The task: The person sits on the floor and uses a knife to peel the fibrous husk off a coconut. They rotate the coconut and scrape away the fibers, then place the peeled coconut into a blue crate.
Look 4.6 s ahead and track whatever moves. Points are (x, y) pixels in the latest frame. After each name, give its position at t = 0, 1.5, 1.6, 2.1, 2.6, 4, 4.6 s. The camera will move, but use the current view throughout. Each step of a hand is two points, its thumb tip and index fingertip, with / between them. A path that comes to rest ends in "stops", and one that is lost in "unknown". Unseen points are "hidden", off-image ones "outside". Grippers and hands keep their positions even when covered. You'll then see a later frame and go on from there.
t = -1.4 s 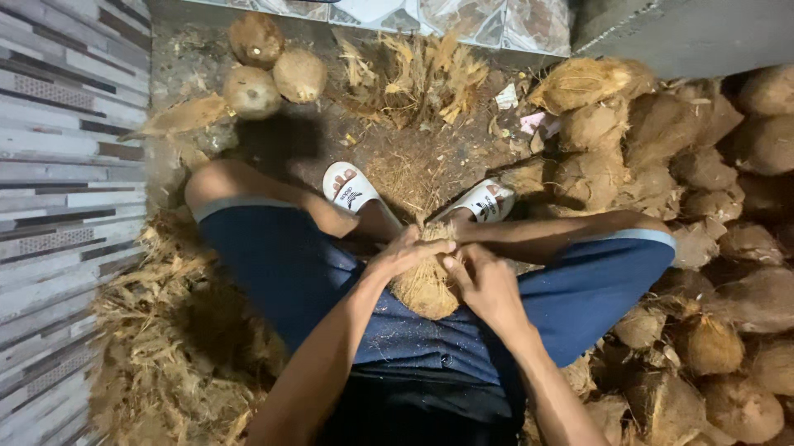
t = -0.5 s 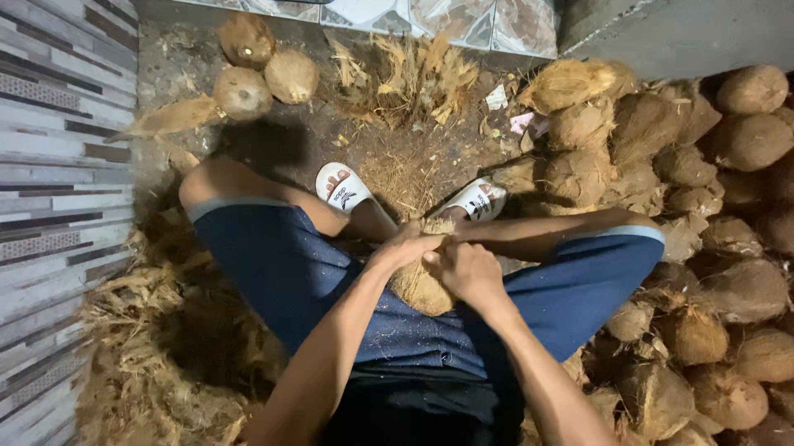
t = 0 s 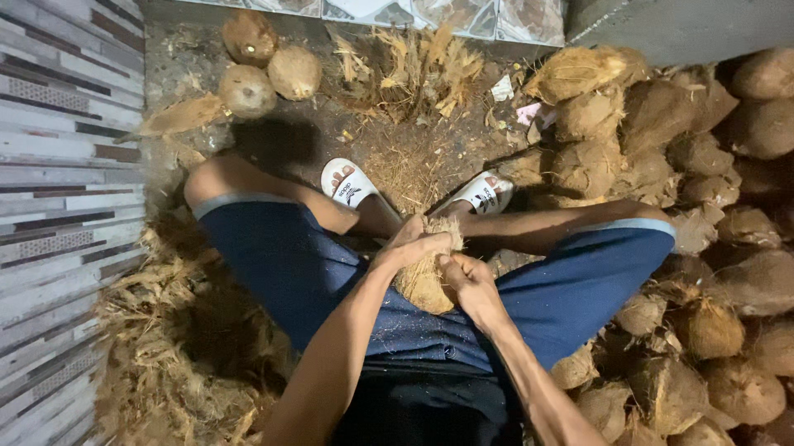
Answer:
left hand: (449, 247)/(426, 231) (462, 259)/(443, 247) (463, 259)/(446, 246) (461, 255)/(441, 252) (454, 245)/(423, 255) (430, 234)/(416, 227) (451, 236)/(431, 251)
right hand: (446, 262)/(450, 289) (450, 275)/(457, 294) (452, 275)/(460, 293) (445, 270)/(468, 283) (434, 270)/(450, 274) (441, 249)/(442, 266) (476, 233)/(463, 254)

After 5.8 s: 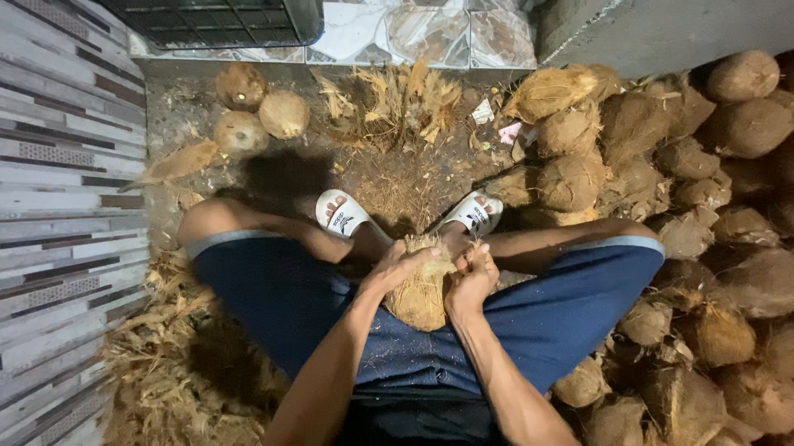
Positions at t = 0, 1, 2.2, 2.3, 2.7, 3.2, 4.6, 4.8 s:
strip of coconut husk: hidden (450, 255) (429, 295) (412, 342) (455, 267) (441, 201) (413, 78) (413, 79)
left hand: (437, 257)/(413, 265) (436, 261)/(410, 261) (427, 262)/(433, 270) (434, 264)/(426, 262) (416, 276)/(419, 267) (446, 260)/(420, 256) unknown
right hand: (487, 247)/(471, 263) (478, 255)/(456, 275) (433, 330)/(435, 349) (423, 349)/(423, 365) (457, 295)/(462, 322) (434, 223)/(438, 217) (401, 106)/(425, 90) (414, 103)/(436, 83)

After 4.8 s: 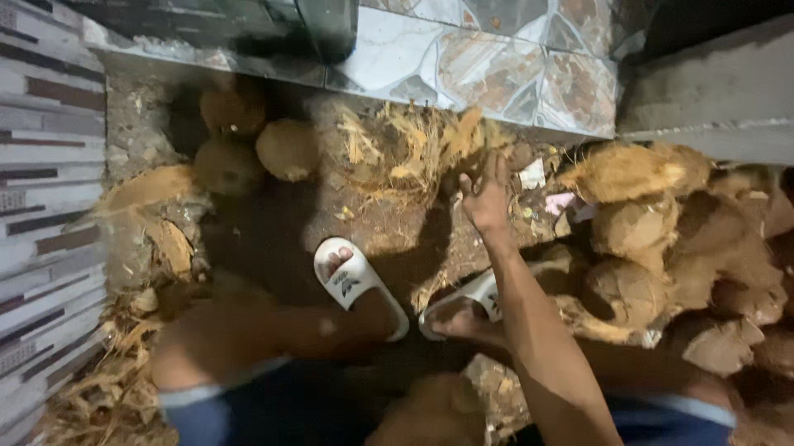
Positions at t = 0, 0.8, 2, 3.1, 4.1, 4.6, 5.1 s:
right hand: (459, 181)/(491, 156) outside outside outside (464, 442)/outside (484, 439)/outside (471, 444)/outside

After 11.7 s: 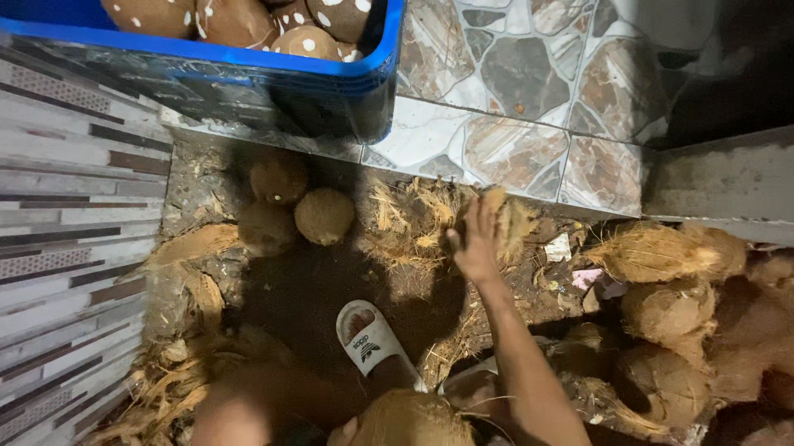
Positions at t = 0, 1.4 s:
fibrous partly husked coconut: (409, 421) outside
tuft of coconut husk: (494, 204) (504, 383)
left hand: (366, 409)/(357, 414) outside
right hand: (450, 235)/(476, 207) outside

